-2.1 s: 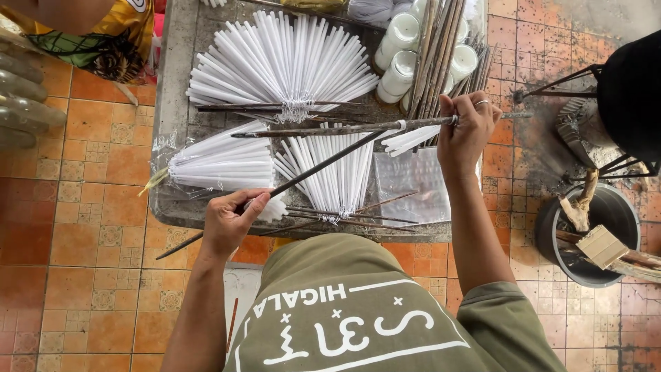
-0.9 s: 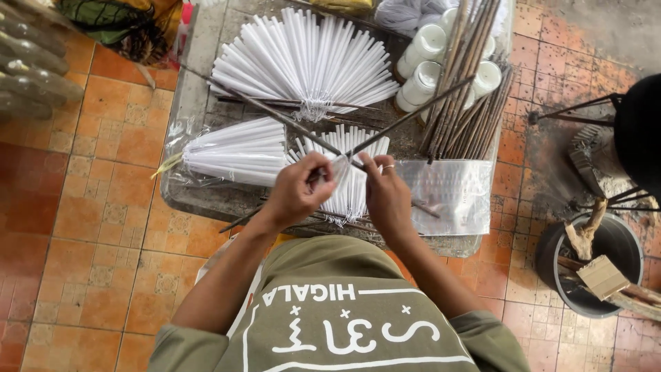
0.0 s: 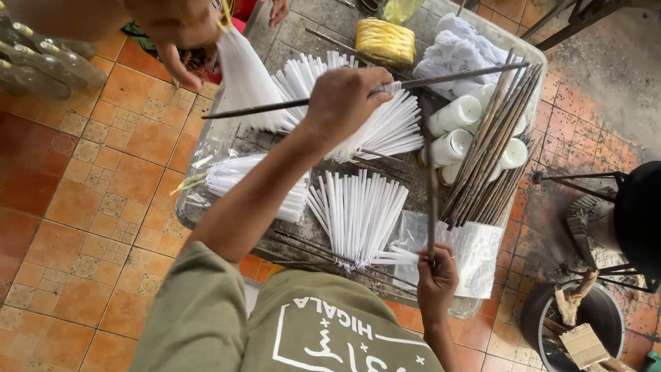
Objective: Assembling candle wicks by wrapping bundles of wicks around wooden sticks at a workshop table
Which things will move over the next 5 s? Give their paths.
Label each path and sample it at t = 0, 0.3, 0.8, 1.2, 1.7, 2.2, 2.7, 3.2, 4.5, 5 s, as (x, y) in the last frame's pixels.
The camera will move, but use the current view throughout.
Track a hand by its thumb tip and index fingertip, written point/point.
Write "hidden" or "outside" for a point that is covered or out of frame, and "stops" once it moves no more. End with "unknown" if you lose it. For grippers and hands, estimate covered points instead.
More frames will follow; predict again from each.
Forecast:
dark wooden stick with a thick bunch of white candles: (377, 90) (335, 162) (315, 138) (318, 144) (329, 147) stops
wooden stick with a few white candles: (430, 191) (437, 116) (454, 134) (446, 152) (403, 247) (483, 283) (455, 287) (439, 256) stops
dark wooden stick with white candles: (369, 269) (369, 269) (369, 269) (369, 269) (369, 269) (369, 269) (369, 269) (369, 269) (346, 268) (352, 268)
left hand: (393, 98)/(390, 82) (340, 154)/(354, 143) (332, 142)/(340, 142) (338, 135)/(349, 127) (416, 255)/(406, 246) (475, 283)/(471, 272) (429, 275)/(443, 272) (409, 260)/(418, 257) (327, 262)/(319, 256) (347, 247)/(351, 237)
right hand: (422, 258)/(419, 255) (427, 225)/(426, 215) (456, 234)/(457, 218) (462, 257)/(465, 239) (441, 286)/(446, 263) (484, 293)/(489, 285) (461, 294)/(462, 289) (444, 271)/(445, 266) (370, 278)/(374, 268) (366, 275)/(374, 269)

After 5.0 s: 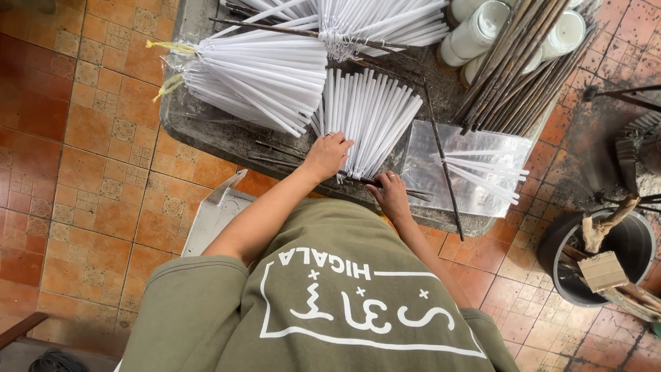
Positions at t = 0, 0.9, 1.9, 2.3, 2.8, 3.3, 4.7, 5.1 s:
dark wooden stick with white candles: (349, 178) (346, 137) (343, 169) (302, 180) (259, 131) (256, 127) (425, 101) (411, 99)
brown wooden stick with white candles: (343, 182) (343, 182) (356, 176) (406, 74) (502, 111) (492, 124) (586, 3) hidden
left hand: (347, 158)/(350, 146) (336, 139)/(336, 133) (307, 164)/(319, 145) (232, 172)/(259, 152) (248, 130)/(242, 121) (272, 125)/(259, 110) (381, 115)/(373, 111) (371, 111)/(363, 110)
right hand: (366, 188)/(376, 182) (394, 155)/(400, 150) (362, 178)/(362, 175) (462, 117)/(465, 119) (591, 144)/(607, 142) (563, 129)/(573, 122) (542, 22)/(556, 22) (440, 85)/(444, 86)

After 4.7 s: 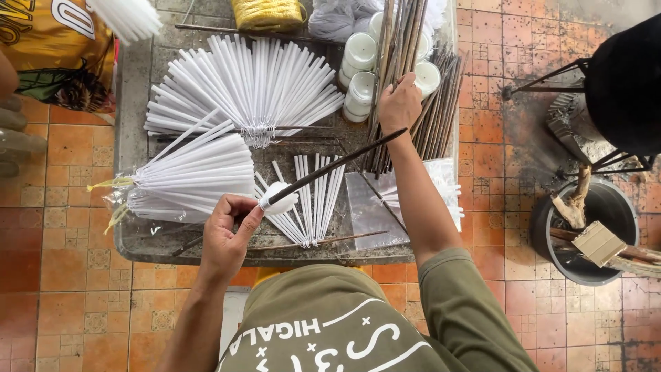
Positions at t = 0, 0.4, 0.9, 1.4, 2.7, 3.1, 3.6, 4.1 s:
dark wooden stick with white candles: (289, 190) (277, 193) (225, 225) (159, 301) (273, 237) (320, 222) (284, 195) (257, 199)
light brown wooden stick with white candles: (312, 242) (312, 242) (302, 244) (282, 186) (262, 194) (369, 208) (415, 87) hidden
left hand: (261, 210)/(258, 207) (251, 210)/(248, 209) (164, 269)/(159, 261) (123, 329)/(113, 325) (240, 259)/(239, 255) (297, 242)/(297, 241) (259, 220)/(259, 218) (240, 226)/(235, 216)
right hand: (392, 86)/(401, 84) (334, 153)/(336, 154) (328, 251)/(330, 250) (361, 205)/(361, 198) (330, 217)/(329, 211) (419, 205)/(416, 200) (405, 111)/(411, 100) (270, 234)/(251, 193)

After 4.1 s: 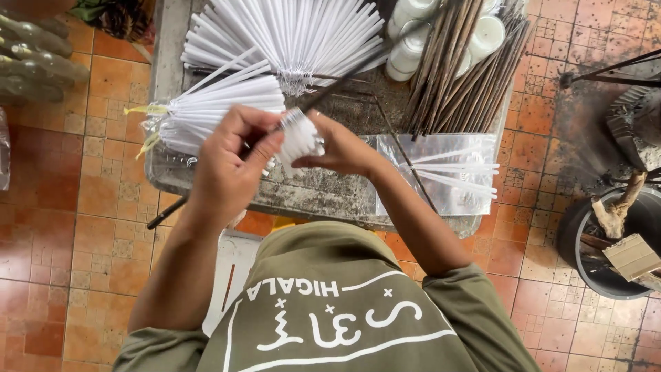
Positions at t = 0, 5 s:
right hand: (301, 166)/(288, 120) (295, 230)/(291, 212)

